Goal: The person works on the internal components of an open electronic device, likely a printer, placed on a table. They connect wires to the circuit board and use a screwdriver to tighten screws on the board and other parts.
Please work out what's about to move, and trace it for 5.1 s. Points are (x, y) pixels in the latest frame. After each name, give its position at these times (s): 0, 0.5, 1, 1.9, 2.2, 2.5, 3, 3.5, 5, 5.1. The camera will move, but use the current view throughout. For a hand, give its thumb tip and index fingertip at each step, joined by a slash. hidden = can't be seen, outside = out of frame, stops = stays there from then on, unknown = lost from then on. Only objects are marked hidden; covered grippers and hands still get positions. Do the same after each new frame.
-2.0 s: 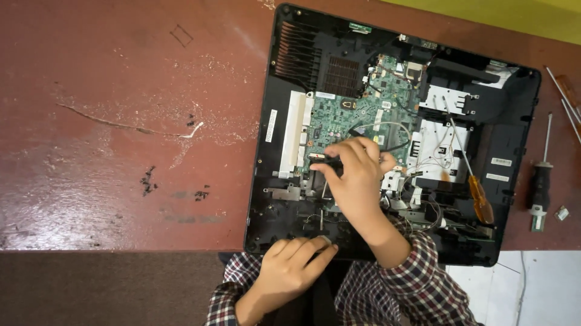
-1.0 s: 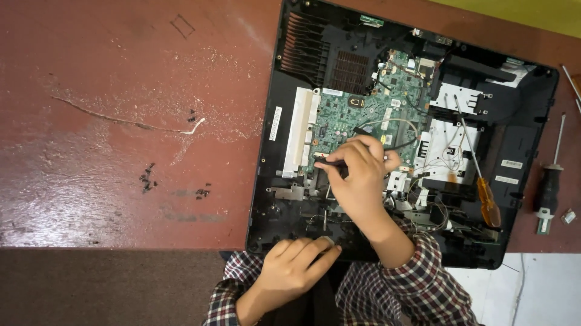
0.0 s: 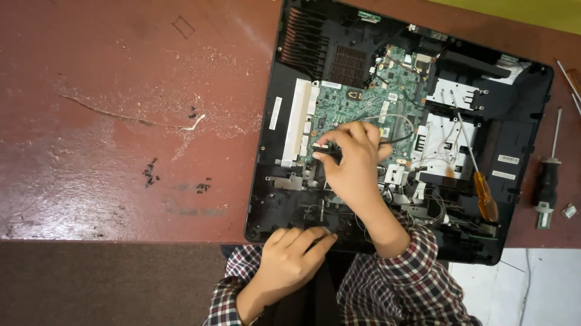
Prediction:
black cable with connector: (327, 150) (325, 148) (331, 164) (330, 161) (331, 159) (331, 162) (334, 160) (330, 162) (337, 166) (339, 165)
grey display cable with yellow connector: (324, 188) (324, 188) (334, 181) (326, 202) stops
left hand: (326, 241)/(335, 236) (323, 245)/(334, 239) (332, 259)/(337, 241) (312, 157)/(320, 153) (303, 140)/(316, 133) (311, 159)/(315, 151) (317, 163)/(323, 150) (316, 160)/(315, 161) (310, 159)/(314, 159) (308, 156)/(315, 155)
right hand: (314, 153)/(320, 147) (322, 145)/(317, 148) (349, 167)/(352, 162) (370, 185)/(362, 173) (337, 162)/(341, 156) (340, 163)/(341, 157) (344, 165)/(338, 159) (332, 171)/(332, 166) (399, 180)/(392, 174) (370, 181)/(367, 168)

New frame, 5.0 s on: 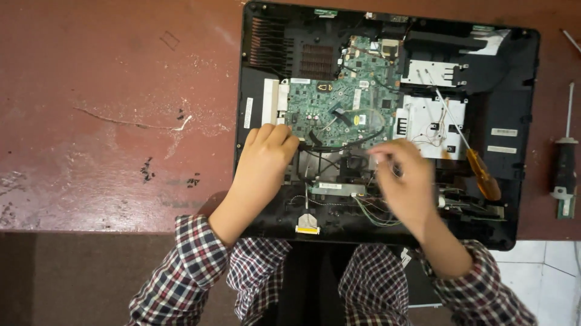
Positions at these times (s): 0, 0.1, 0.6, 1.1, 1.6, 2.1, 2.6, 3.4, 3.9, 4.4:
black cable with connector: (313, 149) (315, 148) (312, 156) (303, 153) (302, 151) (302, 151) (301, 152) (300, 148) (300, 154) (300, 154)
left hand: (288, 145)/(292, 145) (286, 143)/(292, 141) (293, 142)/(292, 149) (292, 144)/(289, 136) (294, 136)/(289, 133) (291, 132)/(289, 133) (292, 141)/(287, 136) (254, 210)/(254, 196) (328, 250)/(321, 226) (330, 239)/(327, 217)
right hand: (377, 159)/(368, 153) (348, 162)/(343, 149) (307, 155)/(302, 146) (307, 160)/(305, 159) (303, 157)/(305, 160) (303, 156)/(303, 158) (328, 173)/(308, 164) (309, 143)/(304, 141) (359, 175)/(345, 158) (323, 152)/(320, 139)

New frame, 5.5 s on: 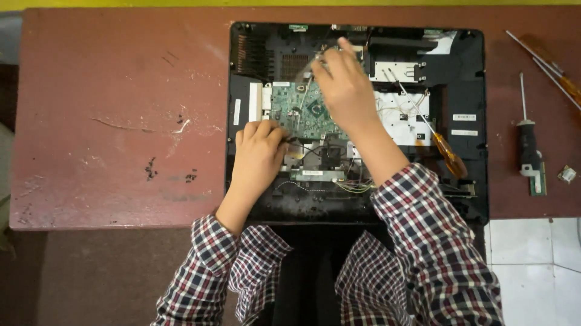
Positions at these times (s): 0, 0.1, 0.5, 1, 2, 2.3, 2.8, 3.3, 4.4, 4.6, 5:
grey display cable with yellow connector: (307, 86) (314, 67) (355, 141) (299, 85) (364, 203) (378, 228) (356, 229) (357, 218) stops
silver coin battery: hidden hidden hidden hidden hidden hidden (543, 155) (543, 155) (490, 103) (336, 98) (306, 92)
left hand: (284, 145)/(284, 137) (285, 144)/(283, 137) (287, 151)/(286, 144) (284, 157)/(286, 147) (274, 144)/(282, 132) (280, 139)/(282, 138) (324, 171)/(327, 153) (359, 219)/(367, 213) (281, 171)/(274, 149) (259, 184)/(236, 158) (266, 188)/(237, 161)
right hand: (314, 71)/(317, 62) (323, 67)/(334, 66) (352, 89)/(357, 97) (302, 124)/(305, 113) (365, 139)/(357, 136) (430, 189)/(436, 186) (445, 229)/(447, 211) (529, 183)/(547, 181) (491, 109)/(499, 106) (336, 103)/(334, 100) (306, 96)/(313, 99)

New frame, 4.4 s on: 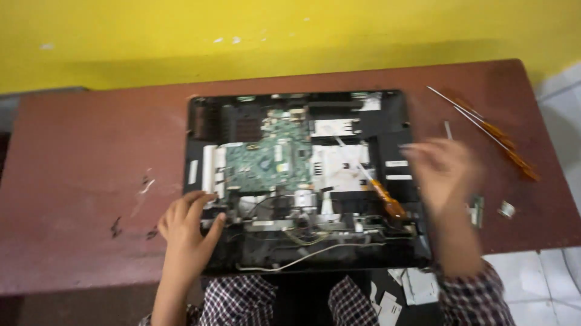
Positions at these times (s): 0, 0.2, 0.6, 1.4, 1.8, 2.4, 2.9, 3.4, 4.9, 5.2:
silver coin battery: (405, 148) (273, 150) (249, 146) stops
green RAM stick: (478, 212) (478, 212) (478, 212) (478, 212) (478, 212) (478, 212) (509, 187) (277, 166) (286, 161) (286, 161)
left hand: (223, 219)/(217, 199) (208, 232)/(186, 209) (215, 235)/(187, 212) (209, 240)/(181, 212) (209, 242)/(181, 211) (201, 221)/(180, 199) (227, 201)/(215, 175) (273, 174)/(273, 171) (283, 165)/(271, 148) (281, 169)/(269, 145)
right hand: (409, 152)/(413, 149) (274, 154)/(273, 152) (250, 150)/(256, 152) (281, 137)/(269, 122) (408, 148)/(413, 146) (492, 188)/(501, 184) (507, 200)/(518, 196) (285, 190)/(284, 167) (302, 168)/(304, 169) (300, 169)/(303, 169)

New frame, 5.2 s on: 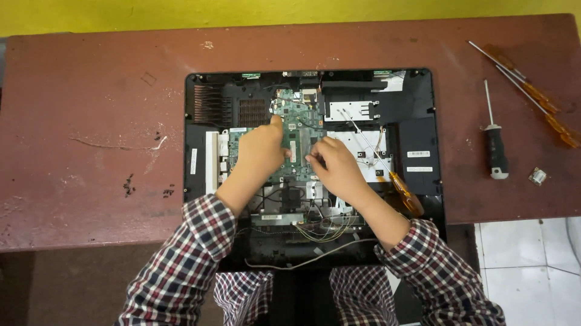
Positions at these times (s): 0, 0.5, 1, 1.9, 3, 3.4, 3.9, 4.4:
small square wireless card: (538, 176) (538, 176) (538, 176) (573, 180) (284, 118) (294, 116) (292, 108) (277, 103)
left hand: (289, 158)/(275, 131) (216, 181)/(209, 169) (197, 199)/(186, 188) (197, 190)/(175, 178) (284, 116)/(286, 105) (294, 116)/(298, 104) (288, 110)/(292, 102) (274, 106)/(272, 98)
right hand: (310, 159)/(313, 160) (361, 153)/(353, 145) (441, 213)/(445, 206) (539, 183)/(550, 180) (313, 132)/(312, 104) (309, 139)/(304, 126) (315, 144)/(310, 135) (318, 151)/(318, 148)

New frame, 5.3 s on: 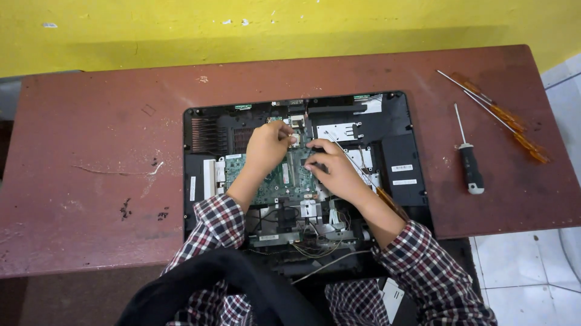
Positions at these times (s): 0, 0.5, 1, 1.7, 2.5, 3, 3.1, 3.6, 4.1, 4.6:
orange-handled screwdriver: (379, 191) (379, 191) (379, 191) (395, 186) (414, 180) (220, 178) (213, 176) (204, 174) (203, 174) (292, 207)
left hand: (293, 140)/(293, 136) (294, 141)/(292, 137) (293, 143)/(286, 136) (290, 142)/(289, 139) (214, 267)/(207, 250) (199, 254)/(195, 242) (198, 252)/(195, 241) (202, 250)/(200, 240) (204, 253)/(200, 241) (142, 224)/(149, 203)
right hand: (308, 169)/(306, 165) (307, 168)/(307, 165) (308, 169)/(306, 166) (322, 174)/(312, 166) (418, 200)/(422, 182) (238, 199)/(231, 181) (233, 198)/(222, 182) (228, 190)/(209, 177) (227, 190)/(209, 178) (315, 214)/(311, 209)

